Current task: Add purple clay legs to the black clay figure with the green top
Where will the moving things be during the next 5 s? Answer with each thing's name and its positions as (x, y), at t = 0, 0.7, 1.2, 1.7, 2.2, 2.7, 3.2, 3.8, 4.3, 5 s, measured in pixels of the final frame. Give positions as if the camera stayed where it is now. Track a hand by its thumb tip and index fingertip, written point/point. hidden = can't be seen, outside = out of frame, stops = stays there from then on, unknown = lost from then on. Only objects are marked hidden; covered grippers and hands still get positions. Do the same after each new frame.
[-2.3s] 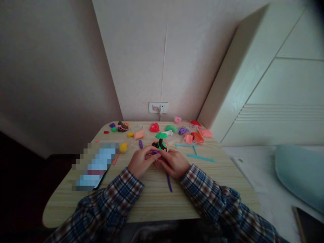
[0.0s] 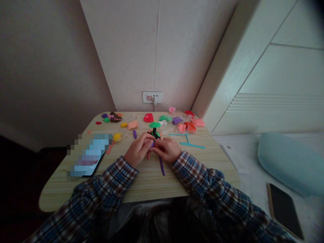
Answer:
left hand: (153, 141)/(155, 141) (154, 144)/(156, 139) (156, 142)/(153, 146) (153, 141)/(151, 144) (153, 142)/(155, 143) (157, 146)/(154, 144) (158, 146)/(155, 149) (152, 144)/(157, 146) (152, 150)/(159, 142) (153, 145)/(152, 148)
right hand: (151, 149)/(157, 152) (150, 149)/(153, 146) (153, 147)/(155, 152) (153, 149)/(153, 152) (151, 146)/(158, 149) (153, 150)/(149, 145) (153, 149)/(155, 150) stops

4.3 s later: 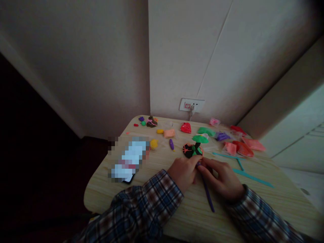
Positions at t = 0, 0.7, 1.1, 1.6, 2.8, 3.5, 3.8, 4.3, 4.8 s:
small purple clay lump: (199, 163) (196, 161) (196, 157) (196, 160) (198, 163) (199, 160) (198, 161) (199, 164) (198, 158)
left hand: (197, 169)/(206, 159) (199, 163)/(198, 167) (197, 160)/(201, 161) (198, 167)/(201, 162) (206, 172)/(204, 167) (204, 162)/(202, 156) (205, 163)/(203, 161) (206, 160)/(200, 167) (206, 163)/(198, 158)
right hand: (198, 168)/(200, 172) (199, 165)/(200, 171) (197, 163)/(199, 165) (199, 164)/(200, 170) (201, 161)/(201, 167) (196, 163)/(195, 160) (194, 163)/(197, 159) (197, 168)/(196, 171) (196, 168)/(195, 165)

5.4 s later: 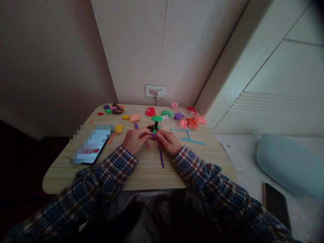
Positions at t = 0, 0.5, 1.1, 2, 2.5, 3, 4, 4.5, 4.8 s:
left hand: (153, 136)/(153, 137) (155, 141)/(157, 131) (156, 144)/(156, 138) (157, 136)/(154, 139) (159, 139)/(153, 141) (152, 134)/(151, 141) (152, 134)/(156, 129) (154, 133)/(155, 138) (156, 135)/(156, 138)
right hand: (155, 135)/(155, 142) (154, 136)/(160, 139) (156, 141)/(158, 146) (152, 139)/(160, 145) (153, 145)/(157, 149) (150, 144)/(156, 148) (151, 141)/(155, 143) (154, 139)/(159, 144) (152, 142)/(153, 144)

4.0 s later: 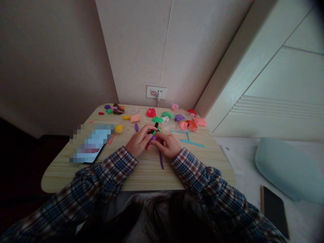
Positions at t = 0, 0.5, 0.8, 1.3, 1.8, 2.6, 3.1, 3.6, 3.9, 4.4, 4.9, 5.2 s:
small purple clay lump: (153, 138) (155, 136) (155, 137) (154, 143) (156, 135) (152, 141) (146, 134) (142, 130) (142, 133) (145, 133) (146, 134) (147, 135)
left hand: (153, 135)/(157, 130) (155, 134)/(155, 139) (156, 136)/(156, 139) (157, 140)/(151, 149) (155, 133)/(153, 140) (155, 135)/(156, 139) (150, 128)/(151, 135) (146, 133)/(145, 139) (145, 136)/(142, 142) (151, 135)/(149, 140) (153, 136)/(151, 142) (153, 137)/(151, 142)
right hand: (151, 142)/(155, 144) (154, 140)/(159, 145) (152, 143)/(153, 144) (150, 146)/(155, 147) (155, 140)/(155, 145) (150, 144)/(158, 147) (156, 137)/(160, 145) (157, 138)/(160, 146) (157, 141)/(161, 150) (171, 134)/(176, 154) stops

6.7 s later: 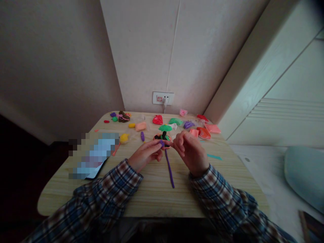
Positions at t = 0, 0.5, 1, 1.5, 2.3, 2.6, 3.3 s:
small purple clay lump: (161, 144) (161, 144) (163, 145) (165, 146) (166, 150) stops
left hand: (163, 145)/(168, 146) (165, 147)/(171, 145) (164, 145)/(172, 146) (166, 149)/(170, 144) (169, 147)/(162, 153) (170, 149)/(162, 156) (168, 151)/(166, 151)
right hand: (184, 134)/(182, 145) (173, 161)/(171, 171) (181, 153)/(178, 165) (169, 148)/(163, 145) (164, 150)/(165, 153) (163, 152)/(164, 156) (159, 155)/(156, 142)

